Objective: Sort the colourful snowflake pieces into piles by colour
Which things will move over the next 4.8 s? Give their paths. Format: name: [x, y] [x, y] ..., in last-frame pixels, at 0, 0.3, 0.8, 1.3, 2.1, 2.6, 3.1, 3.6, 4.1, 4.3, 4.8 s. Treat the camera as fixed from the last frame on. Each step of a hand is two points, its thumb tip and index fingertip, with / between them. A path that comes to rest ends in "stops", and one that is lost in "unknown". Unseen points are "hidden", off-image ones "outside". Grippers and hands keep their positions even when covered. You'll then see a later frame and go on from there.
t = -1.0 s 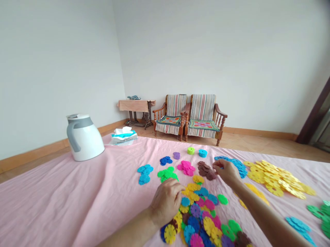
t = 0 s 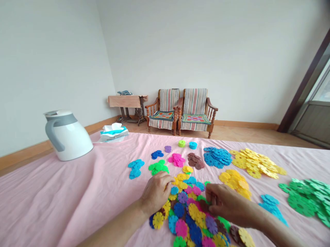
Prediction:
brown snowflake piece: [205, 205] [204, 203] [198, 166] [195, 160] hidden hidden hidden hidden hidden hidden hidden
brown snowflake piece: hidden hidden [212, 212] [212, 212] [212, 210] [199, 158] hidden hidden hidden hidden hidden
brown snowflake piece: hidden hidden hidden hidden hidden hidden hidden hidden [210, 189] [200, 161] hidden
right hand: [219, 210]/[214, 205] [211, 210]/[204, 202] [202, 166]/[201, 168] [199, 155]/[196, 157] [221, 214]/[215, 207] [202, 158]/[202, 158] [215, 184]/[216, 186] [247, 237]/[235, 226] [214, 188]/[220, 189] [205, 162]/[207, 164] [206, 164]/[205, 166]

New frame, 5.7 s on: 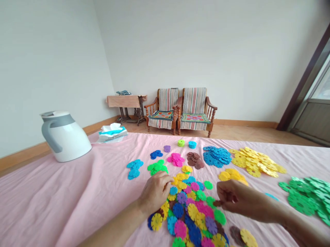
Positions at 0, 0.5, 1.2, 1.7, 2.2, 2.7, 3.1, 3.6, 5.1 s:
brown snowflake piece: [218, 204] [198, 160] hidden hidden hidden hidden hidden hidden hidden
brown snowflake piece: [236, 235] [236, 235] [236, 235] [231, 229] [198, 158] hidden hidden hidden hidden
left hand: [169, 183]/[175, 185] [169, 183]/[175, 185] [169, 183]/[175, 185] [169, 183]/[175, 185] [169, 184]/[175, 186] [169, 184]/[176, 185] [170, 184]/[176, 185] [169, 183]/[176, 186] [165, 191]/[174, 193]
right hand: [220, 201]/[228, 204] [203, 157]/[201, 158] [236, 219]/[228, 212] [238, 225]/[233, 221] [201, 157]/[199, 158] [216, 193]/[212, 195] [233, 237]/[218, 228] [206, 172]/[207, 175] [204, 195]/[203, 199]

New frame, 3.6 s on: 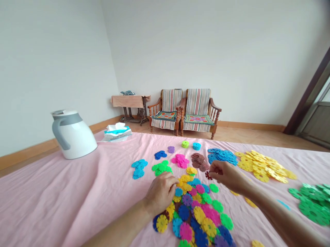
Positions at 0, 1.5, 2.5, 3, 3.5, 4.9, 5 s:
brown snowflake piece: hidden hidden [182, 204] [173, 195] [195, 178] hidden hidden
left hand: [174, 184]/[181, 187] [170, 192]/[179, 194] [185, 216]/[185, 203] [183, 192]/[182, 199] [193, 173]/[192, 181] [189, 182]/[194, 182] [190, 185]/[195, 183]
right hand: [212, 174]/[213, 177] [210, 197]/[210, 202] [211, 191]/[211, 197] [211, 190]/[210, 197] [221, 183]/[221, 190] stops

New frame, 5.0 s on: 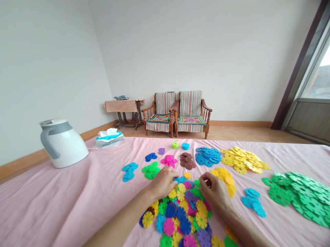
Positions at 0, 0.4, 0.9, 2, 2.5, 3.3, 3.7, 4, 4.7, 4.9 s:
yellow snowflake piece: hidden hidden hidden hidden [192, 182] [217, 170] hidden hidden hidden hidden
yellow snowflake piece: hidden hidden hidden hidden [207, 207] [207, 207] [205, 204] [208, 207] [219, 178] hidden
left hand: [176, 183]/[181, 181] [174, 182]/[180, 185] [169, 184]/[175, 185] [167, 186]/[172, 190] stops
right hand: [202, 180]/[202, 186] [190, 189]/[186, 184] [188, 186]/[183, 191] [193, 185]/[185, 174] [193, 182]/[188, 183] [219, 173]/[217, 176] [210, 208]/[208, 201] [214, 204]/[210, 200] [218, 179]/[220, 182] [212, 199]/[208, 194]

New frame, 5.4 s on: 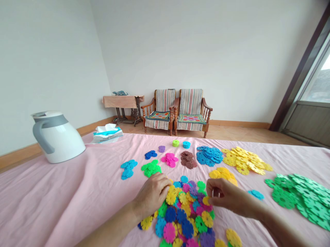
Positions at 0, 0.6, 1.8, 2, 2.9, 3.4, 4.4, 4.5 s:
yellow snowflake piece: [207, 201] [216, 182] hidden hidden hidden hidden hidden hidden
yellow snowflake piece: [207, 219] [207, 219] [220, 175] [220, 175] hidden hidden hidden hidden
left hand: [168, 186]/[173, 190] [168, 186]/[174, 190] [169, 186]/[174, 190] [169, 186]/[174, 190] [201, 236]/[209, 228] outside [163, 182]/[171, 181] [161, 180]/[169, 179]
right hand: [212, 200]/[214, 199] [218, 182]/[219, 184] [222, 175]/[223, 176] [223, 171]/[222, 173] [211, 174]/[216, 183] [214, 172]/[219, 181] [204, 186]/[209, 194] [204, 200]/[204, 201]

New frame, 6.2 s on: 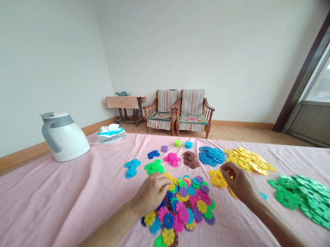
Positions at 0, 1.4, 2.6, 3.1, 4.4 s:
yellow snowflake piece: [202, 206] [218, 177] hidden hidden hidden
left hand: [169, 185]/[174, 188] [169, 186]/[174, 189] [169, 186]/[175, 190] [169, 186]/[175, 189] [179, 192]/[179, 196]
right hand: [222, 172]/[222, 173] [219, 174]/[221, 178] [200, 210]/[198, 206] [204, 217]/[197, 211] [194, 192]/[197, 198]

